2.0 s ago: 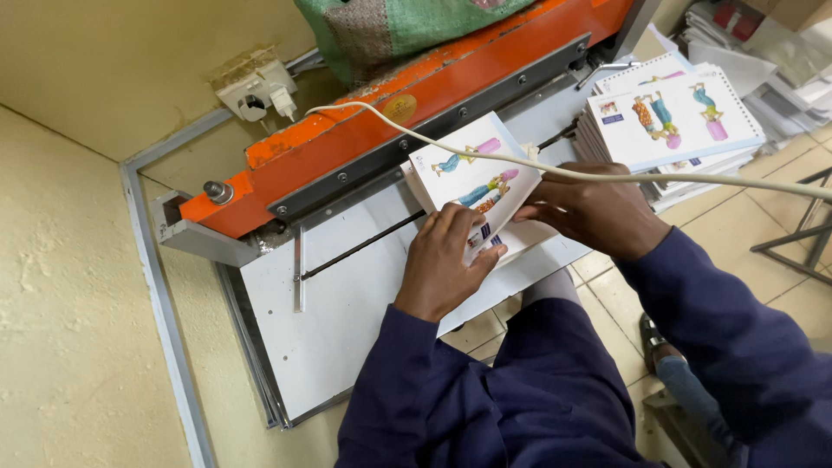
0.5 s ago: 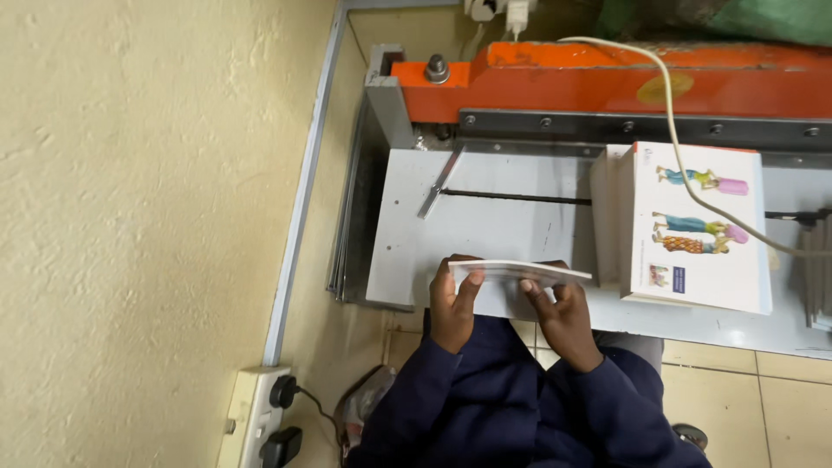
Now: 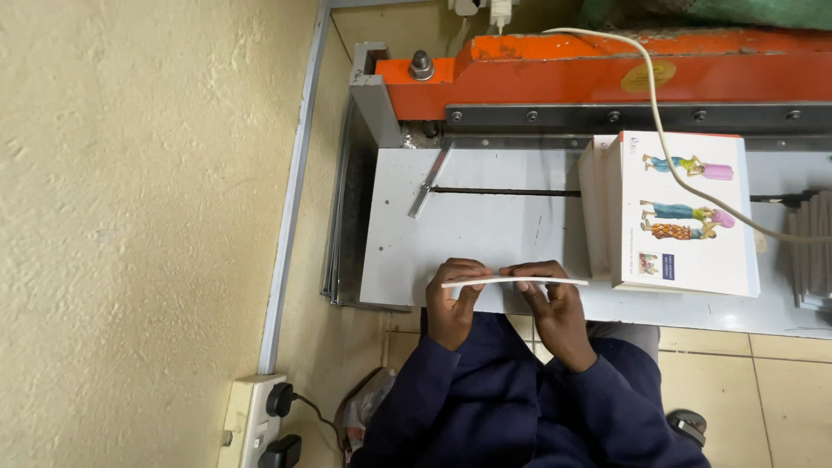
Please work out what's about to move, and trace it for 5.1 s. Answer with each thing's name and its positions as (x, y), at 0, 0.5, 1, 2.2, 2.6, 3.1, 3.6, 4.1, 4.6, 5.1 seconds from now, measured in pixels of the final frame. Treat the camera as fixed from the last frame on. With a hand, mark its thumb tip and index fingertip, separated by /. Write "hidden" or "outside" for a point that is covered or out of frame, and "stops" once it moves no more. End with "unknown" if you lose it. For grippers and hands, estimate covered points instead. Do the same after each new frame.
illustrated white calendar booklet: (515, 281) (510, 289) (496, 213) (493, 182) (493, 181) (495, 176) (497, 178) (494, 181) (498, 234) (576, 253)
left hand: (481, 275)/(481, 275) (486, 278)/(481, 279) (485, 224)/(474, 216) (452, 209)/(446, 192) (453, 207)/(448, 190) (454, 204)/(449, 185) (455, 206)/(448, 186) (454, 208)/(448, 187) (464, 246)/(464, 233) (528, 306)/(520, 278)
right hand: (519, 280)/(516, 274) (519, 288)/(515, 283) (540, 261)/(536, 248) (529, 209)/(536, 190) (530, 207)/(537, 188) (529, 206)/(536, 184) (531, 206)/(538, 186) (530, 209)/(536, 188) (534, 264)/(540, 237) (615, 332)/(610, 296)

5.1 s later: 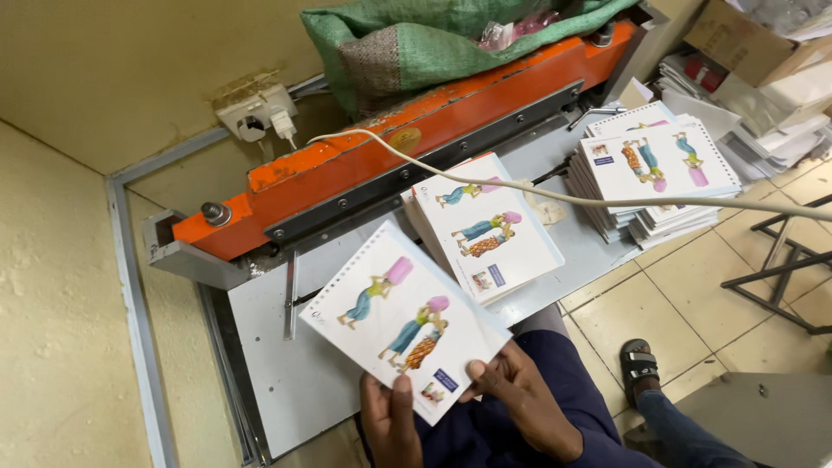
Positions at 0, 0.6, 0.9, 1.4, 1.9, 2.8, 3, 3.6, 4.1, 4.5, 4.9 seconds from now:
illustrated white calendar booklet: (406, 320) (682, 150) (675, 153) (682, 152) (679, 149) (667, 156) (662, 161) stops
illustrated white calendar booklet: (487, 226) (487, 226) (487, 226) (487, 226) (487, 226) (487, 226) (487, 226) (486, 226) (480, 210) (484, 218) (478, 209)
left hand: (403, 380)/(392, 354) (349, 340)/(350, 325) (355, 340)/(361, 328) (355, 342)/(362, 330) (356, 342)/(364, 330) (359, 340)/(365, 329) (373, 334)/(378, 321) (517, 288)/(494, 257) (492, 262)/(484, 249) (504, 279)/(486, 254) (490, 267)/(484, 249)
right hand: (472, 366)/(464, 329) (710, 209)/(731, 206) (698, 188)/(727, 203) (705, 192)/(721, 186) (717, 174)/(736, 186) (741, 176)/(760, 183) (684, 208)/(696, 190) (530, 276)/(525, 269) (528, 277)/(530, 252) (529, 282)/(538, 273) (545, 257)/(553, 242)

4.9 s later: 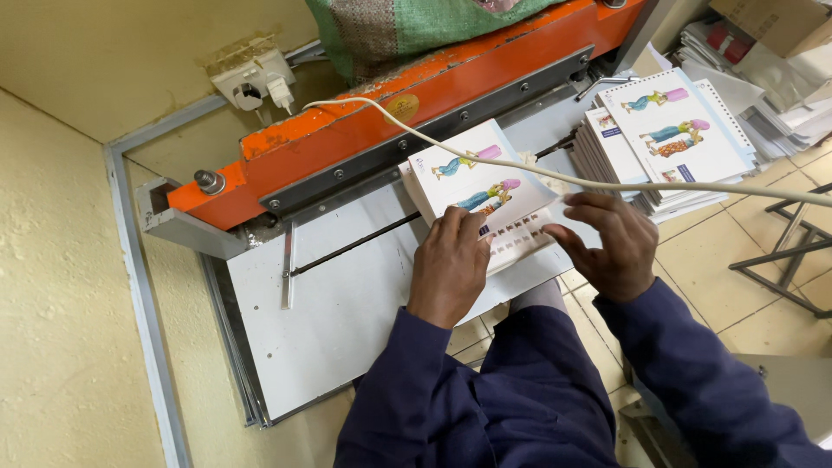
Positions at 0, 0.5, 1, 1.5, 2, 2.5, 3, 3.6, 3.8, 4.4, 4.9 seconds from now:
illustrated white calendar booklet: (478, 179) (479, 183) (483, 186) (479, 183) (477, 183) (483, 189) (481, 188) (477, 184) (479, 180) (462, 264) (364, 314)
left hand: (487, 238)/(483, 220) (489, 238)/(484, 224) (493, 243)/(485, 226) (496, 235)/(483, 222) (495, 234)/(483, 223) (502, 244)/(484, 228) (498, 246)/(484, 225) (488, 242)/(479, 223) (477, 231)/(475, 221) (369, 282)/(374, 256) (316, 349)/(322, 310)
right hand: (544, 230)/(553, 215) (528, 255)/(527, 237) (529, 254)/(535, 242) (550, 217)/(551, 211) (527, 250)/(529, 238) (531, 257)/(532, 243) (536, 233)/(541, 230) (530, 206)/(539, 213) (578, 172)/(571, 191) (494, 281)/(475, 263) (382, 314)/(379, 310)

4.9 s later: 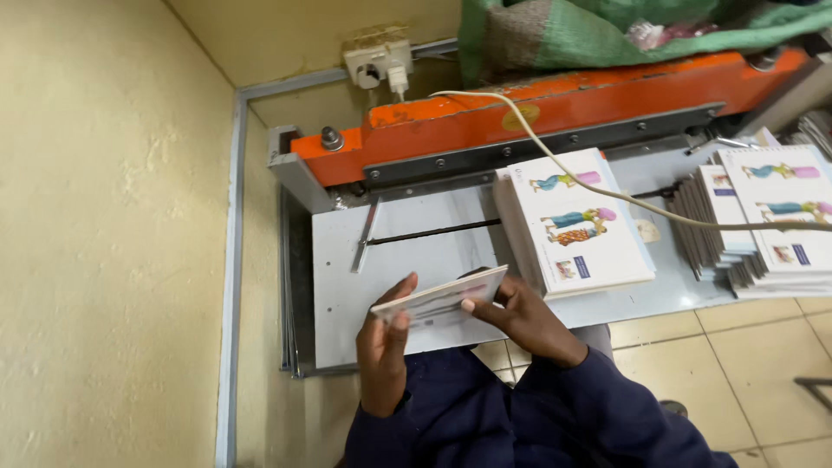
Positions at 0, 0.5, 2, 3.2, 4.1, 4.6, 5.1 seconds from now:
illustrated white calendar booklet: (439, 299) (428, 318) (421, 243) (419, 218) (417, 217) (412, 218) (408, 222)
left hand: (403, 314)/(411, 281) (410, 320)/(412, 310) (398, 249)/(401, 253) (392, 258)/(384, 242) stops
right hand: (463, 302)/(457, 299) (459, 310)/(505, 332) (459, 262)/(456, 257) (459, 243)/(462, 225) (459, 244)/(463, 223) (455, 243)/(458, 221) (452, 242)/(456, 220)

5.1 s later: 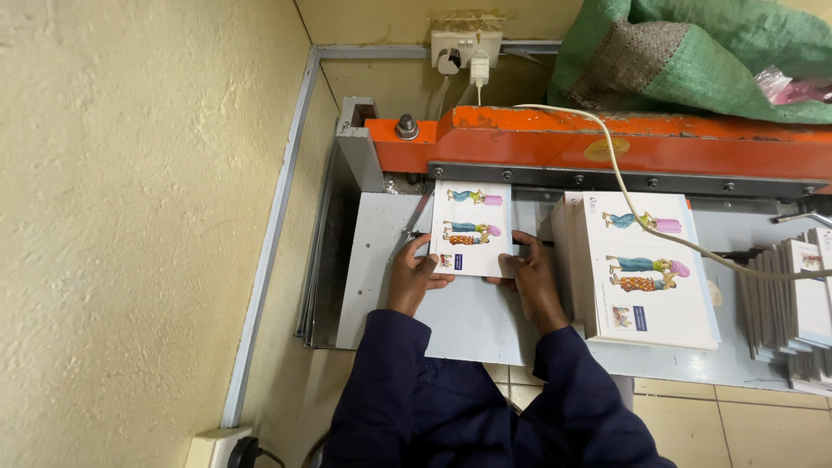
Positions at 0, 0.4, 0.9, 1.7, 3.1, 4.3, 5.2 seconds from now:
illustrated white calendar booklet: (471, 227) (475, 251) (479, 324) outside outside stops
illustrated white calendar booklet: (649, 266) (649, 266) (649, 266) (649, 266) (649, 266) (655, 266) (662, 247)
left hand: (433, 256)/(427, 234) (432, 267)/(425, 251) (443, 331)/(450, 321) (463, 274)/(472, 271) (663, 331)/(684, 304) (662, 345)/(667, 307) (665, 303)/(663, 289)
right hand: (503, 255)/(510, 233) (504, 286)/(514, 259) (525, 380)/(534, 336) outside (688, 348)/(691, 318) (702, 348)/(743, 315) (706, 339)/(753, 318)

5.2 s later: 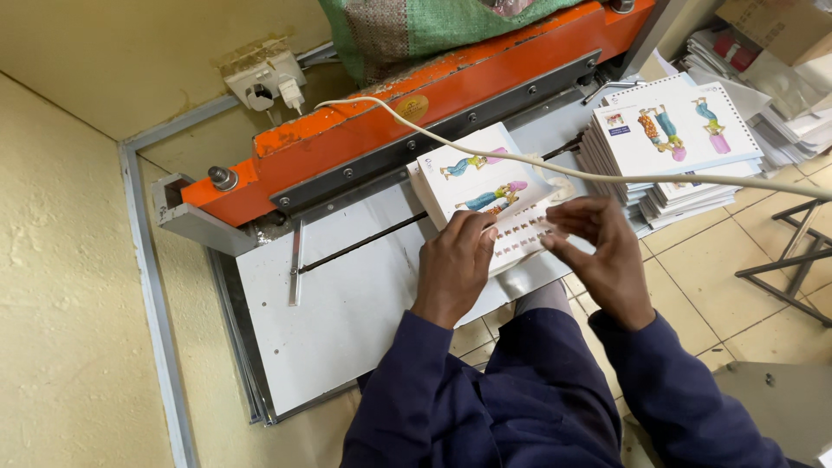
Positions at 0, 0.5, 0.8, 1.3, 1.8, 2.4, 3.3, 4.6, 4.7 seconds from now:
illustrated white calendar booklet: (484, 181) (491, 190) (490, 190) (491, 190) (485, 188) (491, 191) stops
left hand: (492, 230)/(493, 217) (507, 251)/(499, 231) (505, 250)/(497, 230) (503, 245)/(499, 230) (495, 240)/(496, 227) (513, 256)/(499, 229) (511, 254)/(497, 228) (491, 243)/(487, 221) (498, 254)/(489, 222)
right hand: (541, 241)/(565, 205) (535, 245)/(533, 242) (543, 236)/(540, 233) (533, 251)/(540, 243) (556, 232)/(564, 225) (543, 232)/(545, 233) (538, 228)/(541, 230) (594, 192)/(567, 204) (580, 183)/(534, 199)

